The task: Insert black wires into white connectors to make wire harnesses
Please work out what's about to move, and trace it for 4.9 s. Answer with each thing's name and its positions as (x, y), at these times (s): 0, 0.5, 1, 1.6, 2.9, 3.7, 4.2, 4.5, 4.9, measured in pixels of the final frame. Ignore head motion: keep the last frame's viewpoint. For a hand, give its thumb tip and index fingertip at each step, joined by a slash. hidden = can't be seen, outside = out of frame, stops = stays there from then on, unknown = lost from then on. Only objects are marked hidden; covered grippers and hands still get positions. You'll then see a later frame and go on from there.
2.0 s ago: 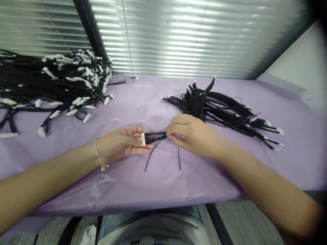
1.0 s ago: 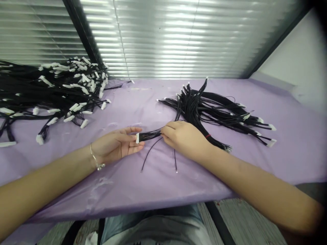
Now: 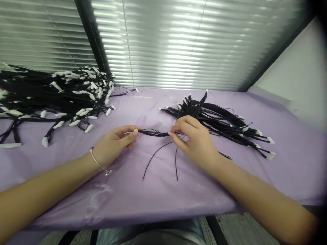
black wire harness with white connector: (153, 133) (152, 137) (153, 135) (153, 147) (156, 140) (152, 146) stops
left hand: (140, 133)/(142, 131) (144, 138)/(142, 139) (141, 135)/(139, 137) (149, 150)/(151, 152) (144, 144)/(144, 146) (149, 148)/(149, 152) (149, 149)/(151, 151) (150, 149)/(149, 152) (149, 149)/(152, 151)
right hand: (173, 133)/(170, 133) (165, 140)/(162, 140) (172, 131)/(171, 135) (159, 149)/(158, 152) (171, 157)/(172, 159) (161, 148)/(159, 152) (160, 146)/(158, 150) (159, 147)/(157, 151) (158, 147)/(155, 151)

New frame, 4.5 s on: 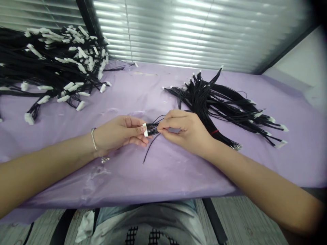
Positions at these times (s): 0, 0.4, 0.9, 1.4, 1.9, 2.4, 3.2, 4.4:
black wire harness with white connector: (153, 128) (153, 129) (153, 129) (156, 120) (155, 128) (153, 130) (163, 116) (189, 64)
thick bundle of black wires: (202, 111) (202, 111) (202, 111) (202, 111) (202, 111) (202, 111) (202, 111) (288, 51)
left hand: (151, 131)/(151, 134) (150, 131)/(154, 134) (152, 132)/(155, 134) (145, 124)/(147, 126) (150, 131)/(151, 135) (150, 132)/(151, 134) (144, 121)/(143, 118) (292, 42)/(311, 66)
right hand: (162, 130)/(159, 134) (161, 130)/(157, 133) (157, 130)/(155, 133) (152, 151)/(150, 149) (164, 128)/(164, 131) (158, 132)/(158, 136) (184, 117)/(184, 112) (291, 60)/(277, 79)

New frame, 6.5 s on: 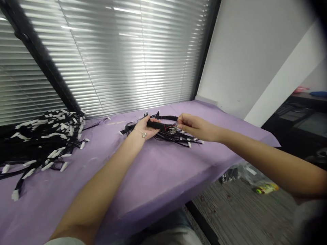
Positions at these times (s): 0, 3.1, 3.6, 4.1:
thick bundle of black wires: (158, 126) (155, 156) stops
small bunch of wires with white connectors: (175, 137) (175, 137) (175, 137) (166, 139)
right hand: (177, 128)/(181, 129) (171, 168)/(162, 157) unknown

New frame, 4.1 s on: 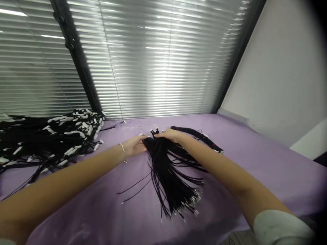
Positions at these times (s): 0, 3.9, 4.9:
long curved bundle of black wires: (197, 135) (199, 117) (157, 178)
red rubber band: hidden (165, 131) (119, 206)
left hand: (150, 137)/(152, 139) (27, 242)/(42, 234) (121, 206)/(120, 205)
right hand: (158, 134)/(160, 136) (209, 127)/(217, 116) (173, 181)/(172, 176)

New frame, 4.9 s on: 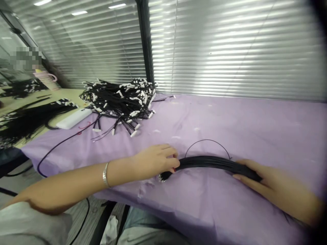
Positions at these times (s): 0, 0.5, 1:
long curved bundle of black wires: (214, 163) (209, 165) (220, 151)
red rubber band: (173, 169) (162, 171) (65, 136)
left hand: (176, 171)/(173, 169) (165, 175)/(155, 174) (77, 128)/(66, 144)
right hand: (234, 173)/(230, 167) (235, 174)/(230, 171) (244, 164)/(242, 161)

